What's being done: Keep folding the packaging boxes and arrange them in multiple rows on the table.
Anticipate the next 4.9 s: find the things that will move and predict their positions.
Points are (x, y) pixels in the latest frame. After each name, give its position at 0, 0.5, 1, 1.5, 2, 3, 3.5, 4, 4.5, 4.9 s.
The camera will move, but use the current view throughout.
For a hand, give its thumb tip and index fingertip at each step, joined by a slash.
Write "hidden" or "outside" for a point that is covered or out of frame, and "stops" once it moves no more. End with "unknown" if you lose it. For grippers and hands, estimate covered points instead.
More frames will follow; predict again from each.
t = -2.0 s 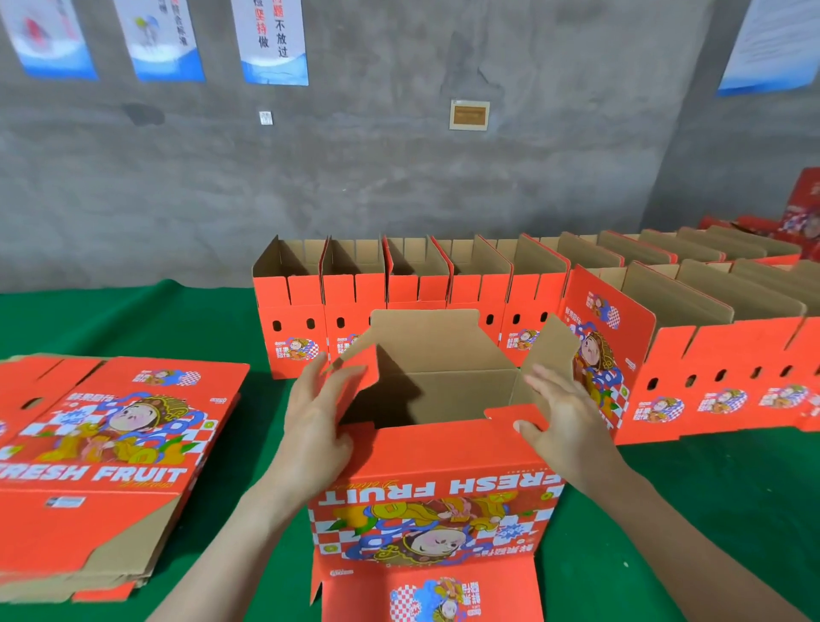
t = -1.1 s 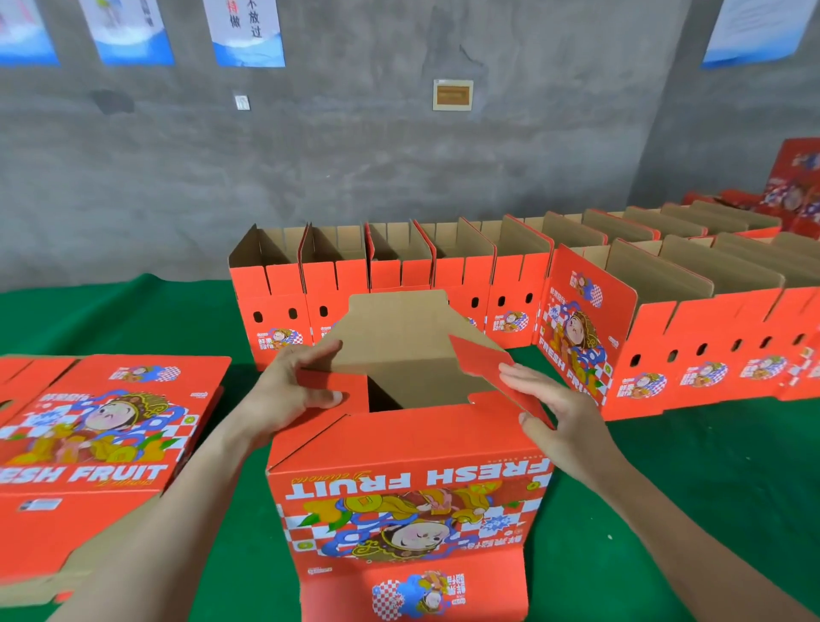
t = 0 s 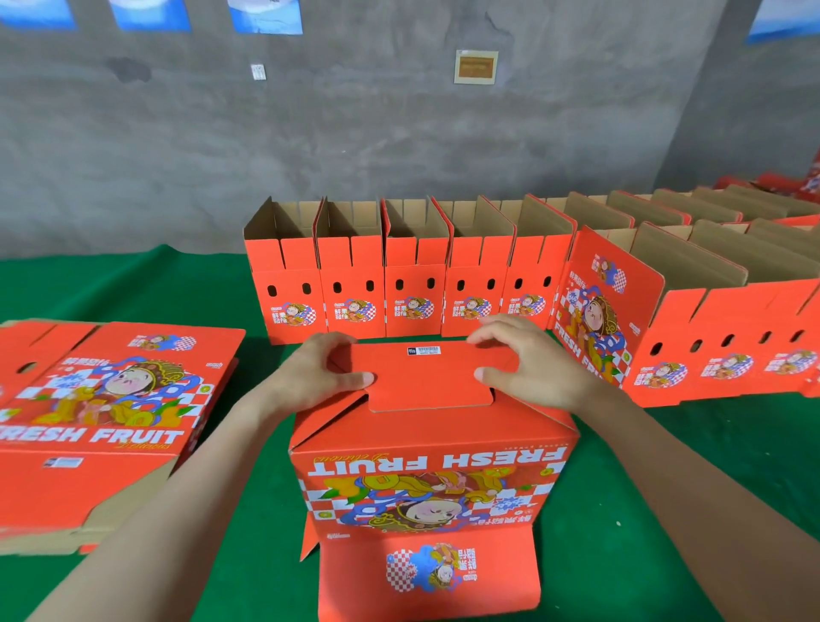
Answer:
red Fresh Fruit cardboard box: (429, 462) (431, 468) (433, 469) (432, 468) (422, 409) (445, 403) (434, 403) (454, 384) (588, 340) (600, 332)
left hand: (372, 380)/(360, 351) (386, 391)/(353, 345) (380, 372)/(354, 340) (356, 347)/(333, 344) (319, 319)/(291, 320) (339, 359)/(339, 355) (404, 356)/(368, 326) (423, 369)/(425, 351) (542, 325)/(545, 309) (498, 346)/(481, 366)
right hand: (475, 371)/(465, 342) (465, 386)/(451, 337) (465, 362)/(453, 336) (537, 329)/(530, 323) (533, 318)/(509, 340) (460, 476)/(427, 451) (441, 477)/(426, 458) (473, 478)/(434, 432) (589, 410)/(555, 369) (607, 390)/(585, 352)

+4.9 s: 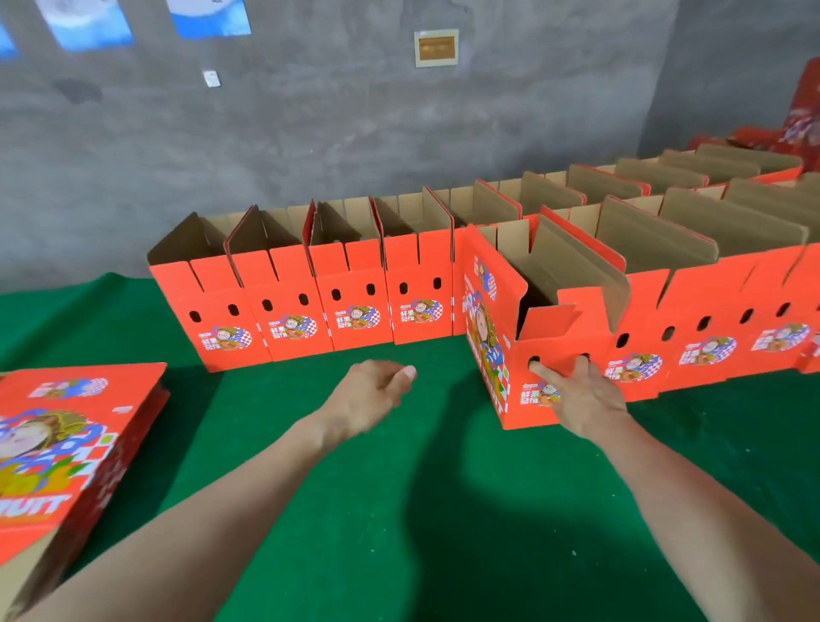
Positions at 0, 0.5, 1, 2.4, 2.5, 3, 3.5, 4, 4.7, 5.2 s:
red Fresh Fruit cardboard box: (545, 331) (501, 336) stops
red Fresh Fruit cardboard box: (54, 462) (54, 462) outside outside outside outside outside outside outside (16, 588)
left hand: (408, 366)/(398, 389) (246, 417)/(239, 444) outside (105, 341)/(36, 358) (133, 333)/(42, 350) (204, 334)/(146, 337) (99, 344)/(108, 345) outside/(26, 394) (57, 431)/(111, 413) (70, 427)/(88, 428)
right hand: (558, 396)/(532, 354) (406, 388)/(414, 385) (185, 480)/(194, 479) (338, 321)/(319, 330) (314, 328)/(297, 311) (262, 354)/(293, 334) (243, 408)/(285, 391) (319, 348)/(327, 331) (331, 336)/(311, 315) (368, 372)/(370, 358)

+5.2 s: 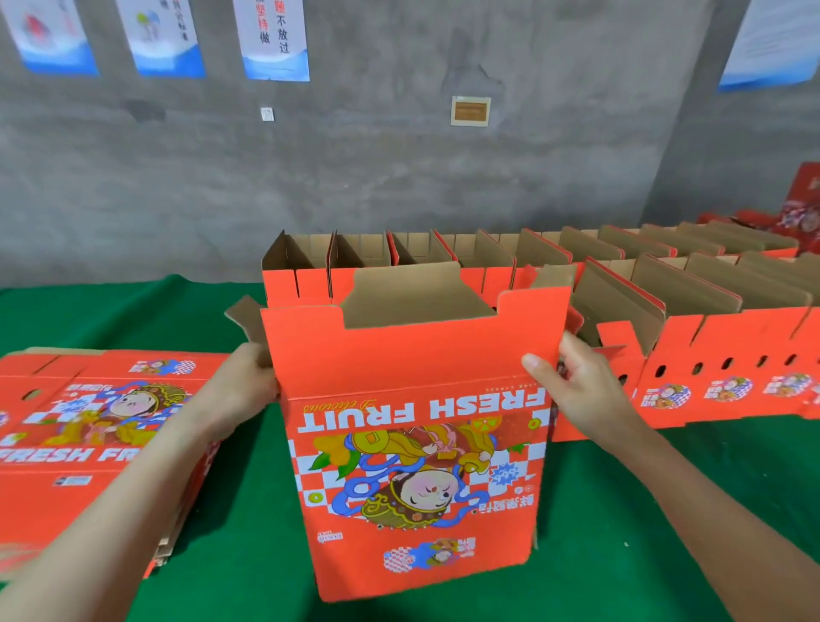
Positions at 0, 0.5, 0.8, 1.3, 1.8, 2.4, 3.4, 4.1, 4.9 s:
red Fresh Fruit cardboard box: (420, 430) (417, 446) (414, 446) (410, 446) (410, 445) (405, 444) (409, 468) stops
left hand: (285, 379)/(301, 381) (273, 387)/(291, 351) (305, 399)/(264, 359) (301, 406)/(305, 332) (346, 384)/(351, 344) (341, 374)/(345, 327) (369, 399)/(348, 344) (373, 411)/(349, 353) (321, 362)/(300, 335)
right hand: (524, 357)/(519, 349) (520, 356)/(535, 400) (502, 381)/(512, 405) (493, 388)/(458, 334) (492, 392)/(453, 326) (477, 396)/(473, 324) (470, 364)/(462, 343) (455, 383)/(446, 346) (462, 360)/(454, 351)

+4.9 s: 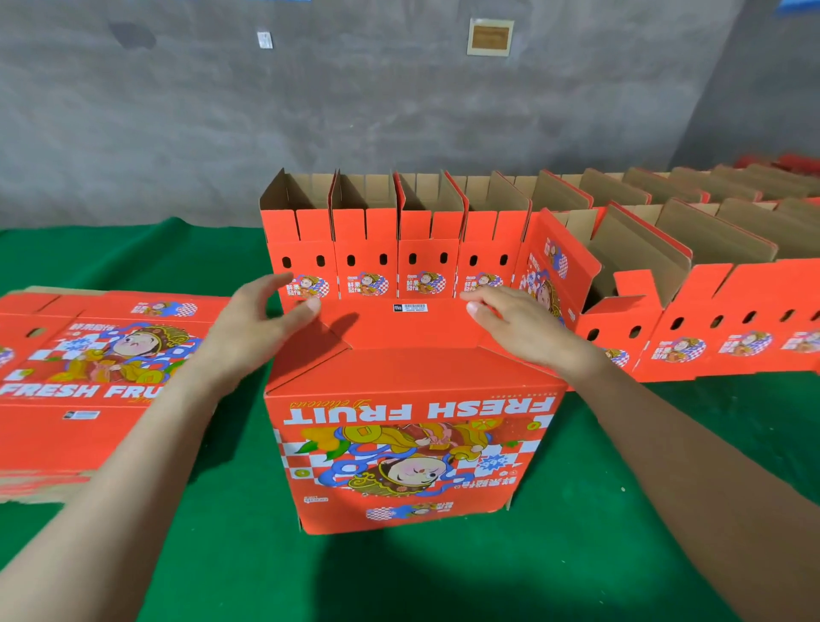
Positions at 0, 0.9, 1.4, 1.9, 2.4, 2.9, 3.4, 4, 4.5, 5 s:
red Fresh Fruit cardboard box: (413, 413) (403, 325) (402, 328) (468, 336) (452, 356) (481, 333) (531, 319) (577, 317) (576, 309) (590, 307)
red Fresh Fruit cardboard box: (96, 378) (96, 378) (96, 378) (96, 378) (96, 378) (96, 378) (96, 378) (96, 378) (96, 378) (74, 369)
left hand: (319, 302)/(296, 273) (279, 315)/(239, 243) (272, 341)/(273, 324) (318, 358)/(322, 341) (385, 319)/(361, 282) (462, 304)/(457, 308) (529, 296)/(540, 271) (580, 306)/(586, 269) (504, 327)/(502, 298) (135, 379)/(100, 367)
right hand: (468, 304)/(461, 295) (529, 332)/(521, 332) (509, 337)/(519, 292) (459, 406)/(475, 325) (458, 451)/(430, 401) (503, 417)/(465, 365) (574, 382)/(525, 336) (615, 382)/(583, 332) (575, 329)/(576, 278) (464, 323)/(460, 298)

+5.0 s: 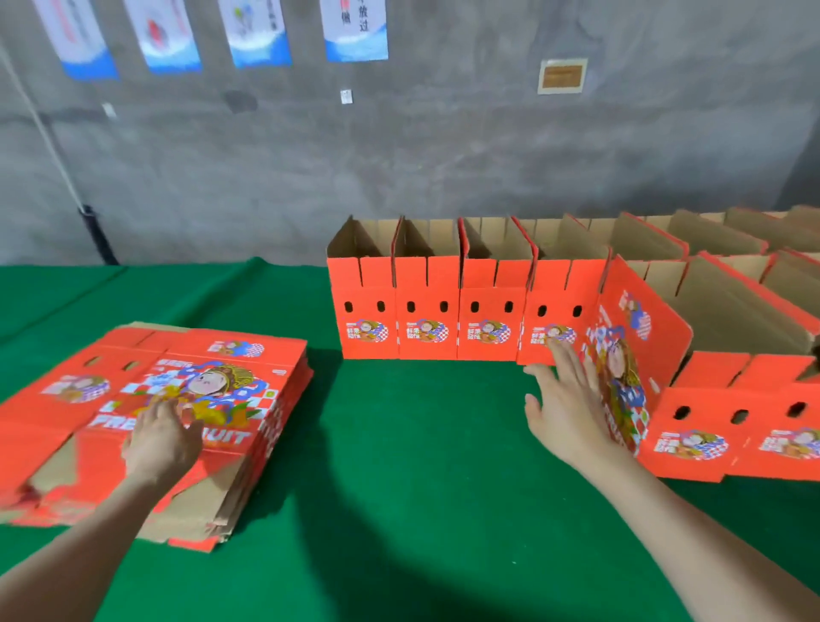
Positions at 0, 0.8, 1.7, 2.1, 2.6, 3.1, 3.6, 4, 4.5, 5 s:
red Fresh Fruit cardboard box: (147, 410) (150, 440) (409, 380) (408, 388) (400, 451) (397, 458) (420, 464) (446, 460) (454, 460) (464, 464)
left hand: (198, 423)/(170, 408) (230, 476)/(221, 442) (291, 442)/(313, 365) (368, 324)/(370, 321) (423, 336)/(413, 331) (347, 357)/(339, 350) (263, 311)/(268, 326) (268, 335)/(273, 348) (342, 372)/(356, 377) (359, 348)/(344, 336)
right hand: (529, 390)/(525, 361) (304, 471)/(319, 471) (521, 388)/(541, 402) (611, 380)/(565, 398) (479, 371)/(487, 361) (478, 394)/(471, 377) (563, 384)/(544, 396) (559, 395)/(556, 407) (555, 403)/(545, 394) (569, 414)/(560, 416)

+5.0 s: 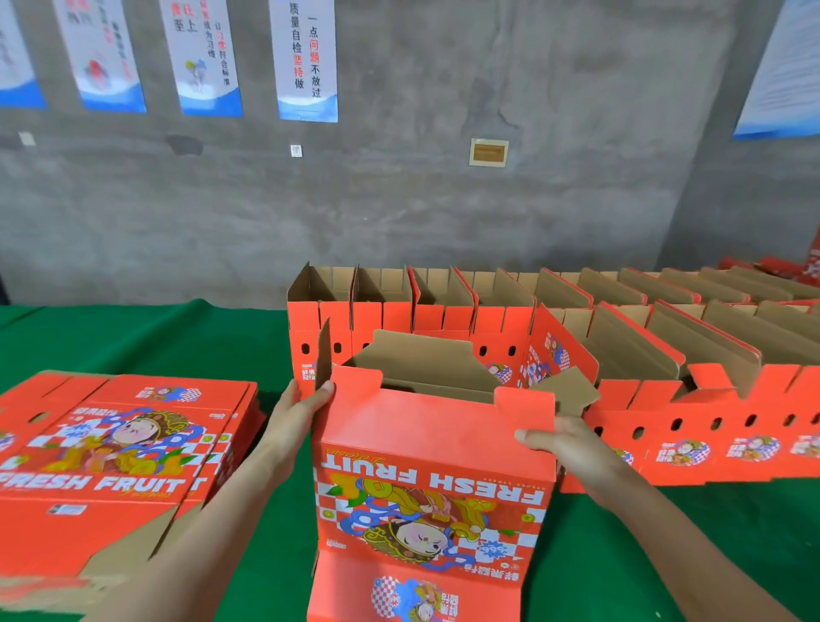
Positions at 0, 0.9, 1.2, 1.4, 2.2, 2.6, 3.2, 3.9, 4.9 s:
red Fresh Fruit cardboard box: (429, 485) (403, 496) (399, 498) (400, 494) (411, 489) (414, 490) (408, 483) (394, 511) (393, 534)
left hand: (332, 384)/(314, 374) (264, 405)/(275, 425) (277, 446)/(284, 389) (275, 462)/(307, 391) (335, 454)/(336, 395) (341, 420)/(354, 378) (335, 407)/(351, 361) (312, 438)/(328, 392) (341, 455)/(337, 403)
right hand: (514, 433)/(507, 436) (492, 408)/(490, 426) (485, 438)/(501, 396) (487, 452)/(502, 413) (435, 433)/(450, 369) (444, 426)/(458, 363) (518, 428)/(489, 363) (474, 444)/(468, 444) (437, 448)/(429, 401)

